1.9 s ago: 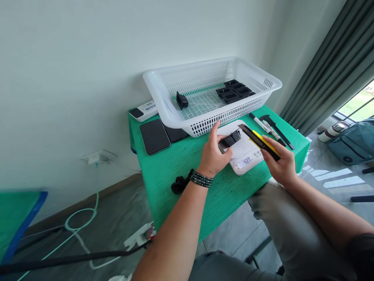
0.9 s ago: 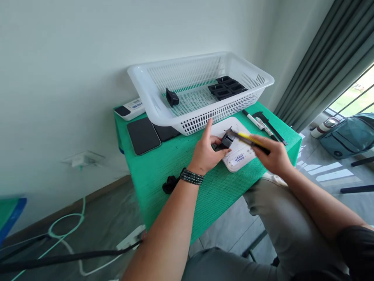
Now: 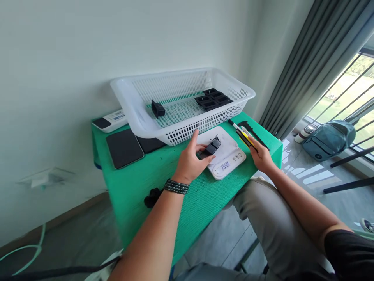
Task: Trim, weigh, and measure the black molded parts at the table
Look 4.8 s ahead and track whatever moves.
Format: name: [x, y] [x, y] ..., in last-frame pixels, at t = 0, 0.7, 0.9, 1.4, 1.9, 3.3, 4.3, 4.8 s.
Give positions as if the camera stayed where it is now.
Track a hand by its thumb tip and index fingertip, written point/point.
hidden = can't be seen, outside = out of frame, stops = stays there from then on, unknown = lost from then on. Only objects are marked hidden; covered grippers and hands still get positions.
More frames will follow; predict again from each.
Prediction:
black molded plastic part: [210, 148] [211, 146] [212, 146] [213, 144] [213, 145] [218, 139] [215, 131] [227, 177]
black caliper: [254, 133] [254, 133] [254, 133] [254, 133] [254, 133] [254, 133] [259, 131] [280, 165]
left hand: [213, 156]/[199, 128] [212, 154]/[206, 136] [211, 155]/[210, 142] [205, 153]/[212, 145] [201, 155]/[203, 144] outside [213, 139]/[210, 140] [216, 179]/[205, 185]
right hand: [250, 146]/[246, 136] [250, 145]/[248, 137] [263, 139]/[260, 135] [262, 142]/[260, 139] [261, 141]/[261, 137] [232, 134]/[234, 131] [255, 130]/[258, 133] [276, 156]/[268, 154]

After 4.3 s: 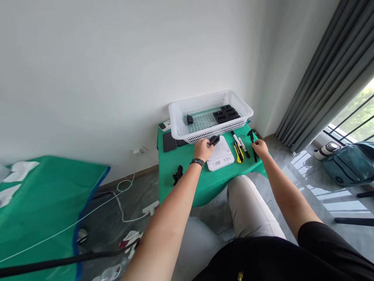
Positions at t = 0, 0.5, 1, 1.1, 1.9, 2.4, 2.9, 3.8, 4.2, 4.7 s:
black molded plastic part: [214, 140] [208, 172] [195, 200] [194, 203] [193, 201] [187, 198] [186, 197] [192, 205] [189, 209] [187, 225]
black caliper: [254, 144] [242, 173] [203, 229] [203, 232] [197, 241] [194, 250] [196, 252] [195, 246] [193, 238] [203, 242]
left hand: [212, 146]/[209, 146] [199, 171]/[195, 173] [183, 207]/[178, 202] [181, 213]/[175, 207] [176, 211]/[175, 206] [178, 209]/[170, 205] [179, 208]/[180, 204] [177, 215]/[175, 219] [173, 213]/[173, 213] [173, 215]/[178, 214]
right hand: [251, 142]/[254, 145] [239, 166]/[240, 164] [195, 219]/[202, 227] [194, 222]/[200, 231] [193, 224]/[195, 236] [184, 235]/[187, 240] [182, 240]/[185, 240] [186, 228]/[190, 246] [184, 231]/[190, 243] [194, 237]/[203, 249]

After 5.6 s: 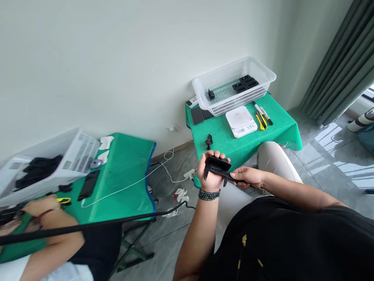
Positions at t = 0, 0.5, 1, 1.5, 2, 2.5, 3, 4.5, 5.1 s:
black molded plastic part: [218, 165] [219, 168] [221, 170] [204, 161] [212, 172] [214, 186] [222, 189] [200, 154] [198, 145]
black caliper: [229, 177] [230, 180] [232, 180] [236, 163] [240, 169] [242, 185] [243, 191] [216, 164] [219, 156]
left hand: [204, 153]/[212, 156] [206, 156]/[214, 159] [211, 159]/[216, 164] [184, 167]/[195, 161] [192, 187]/[199, 174] [215, 209]/[204, 183] [235, 198]/[215, 192] [204, 156]/[199, 149] [197, 147]/[195, 143]
right hand: [228, 175]/[234, 184] [228, 174]/[236, 186] [230, 176]/[236, 187] [237, 173]/[236, 170] [236, 172]/[240, 179] [238, 191]/[241, 196] [237, 199]/[246, 201] [204, 156]/[214, 164] [210, 151]/[218, 157]

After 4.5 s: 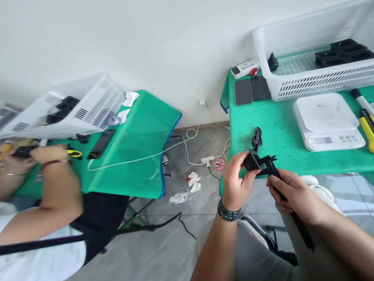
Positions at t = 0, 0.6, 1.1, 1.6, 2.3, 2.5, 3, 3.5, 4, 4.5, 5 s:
black molded plastic part: [252, 162] [251, 143] [256, 154] [256, 154] [266, 158] [268, 159] [269, 162] [271, 158] [273, 157] [236, 139] [243, 138]
black caliper: [283, 195] [286, 180] [284, 192] [285, 194] [281, 190] [282, 193] [283, 194] [282, 187] [285, 187] [328, 183] outside
left hand: [260, 169]/[252, 152] [252, 147]/[243, 136] [255, 146]/[252, 142] [258, 145]/[256, 142] [272, 155]/[268, 145] [274, 155]/[269, 146] [273, 156]/[269, 146] [276, 165]/[267, 144] [280, 162]/[270, 144] [235, 135]/[233, 135] [247, 135]/[239, 133]
right hand: [267, 174]/[269, 185] [280, 167]/[281, 175] [272, 170]/[273, 182] [271, 175]/[270, 178] [279, 154]/[276, 188] [278, 159]/[277, 184] [277, 159]/[276, 182] [279, 156]/[279, 180] [281, 155]/[281, 182] [349, 139]/[338, 169] outside

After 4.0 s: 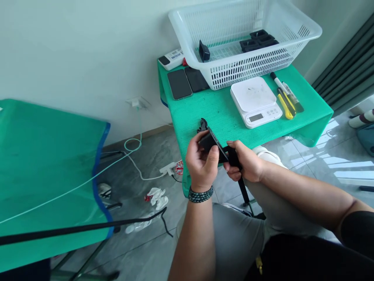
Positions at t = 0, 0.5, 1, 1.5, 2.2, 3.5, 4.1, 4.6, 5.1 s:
black molded plastic part: [212, 145] [173, 138] [187, 134] [183, 132] [180, 129] [290, 135] [229, 114] [228, 113] [240, 121]
black caliper: [237, 168] [265, 152] [295, 140] outside [304, 96] stops
left hand: [216, 147]/[208, 133] [169, 133]/[170, 134] [188, 131]/[181, 130] [183, 126]/[179, 130] [177, 121]/[174, 125] [257, 131]/[247, 116] [198, 125]/[196, 121] [235, 118]/[232, 116] [236, 110]/[238, 120]
right hand: [226, 141]/[227, 165] [268, 114]/[263, 140] [302, 113]/[299, 126] outside [293, 76]/[297, 62] [300, 120]/[289, 124] [230, 101]/[229, 102] [233, 102]/[222, 114] [246, 114]/[235, 133]

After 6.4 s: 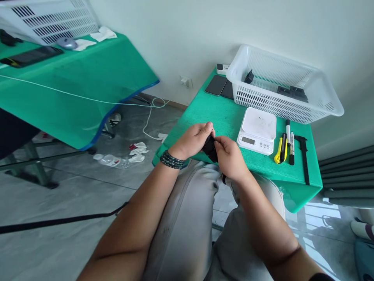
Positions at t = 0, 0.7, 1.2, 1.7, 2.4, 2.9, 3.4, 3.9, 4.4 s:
black molded plastic part: [211, 148] [240, 129] [229, 141] [247, 133] [235, 125] [218, 120] [236, 134] [240, 138] [232, 152]
left hand: [213, 121]/[213, 138] [220, 125]/[225, 134] [228, 122]/[238, 115] [225, 120]/[225, 130] [218, 117]/[232, 115] [211, 113]/[218, 127] [231, 128]/[227, 140] [234, 130]/[231, 136] [214, 114]/[216, 120]
right hand: [215, 142]/[208, 146] [244, 127]/[244, 127] [238, 128]/[233, 128] [256, 127]/[251, 124] [240, 128]/[238, 122] [211, 145]/[219, 121] [246, 127]/[241, 135] [249, 129]/[241, 130] [235, 134]/[233, 141]

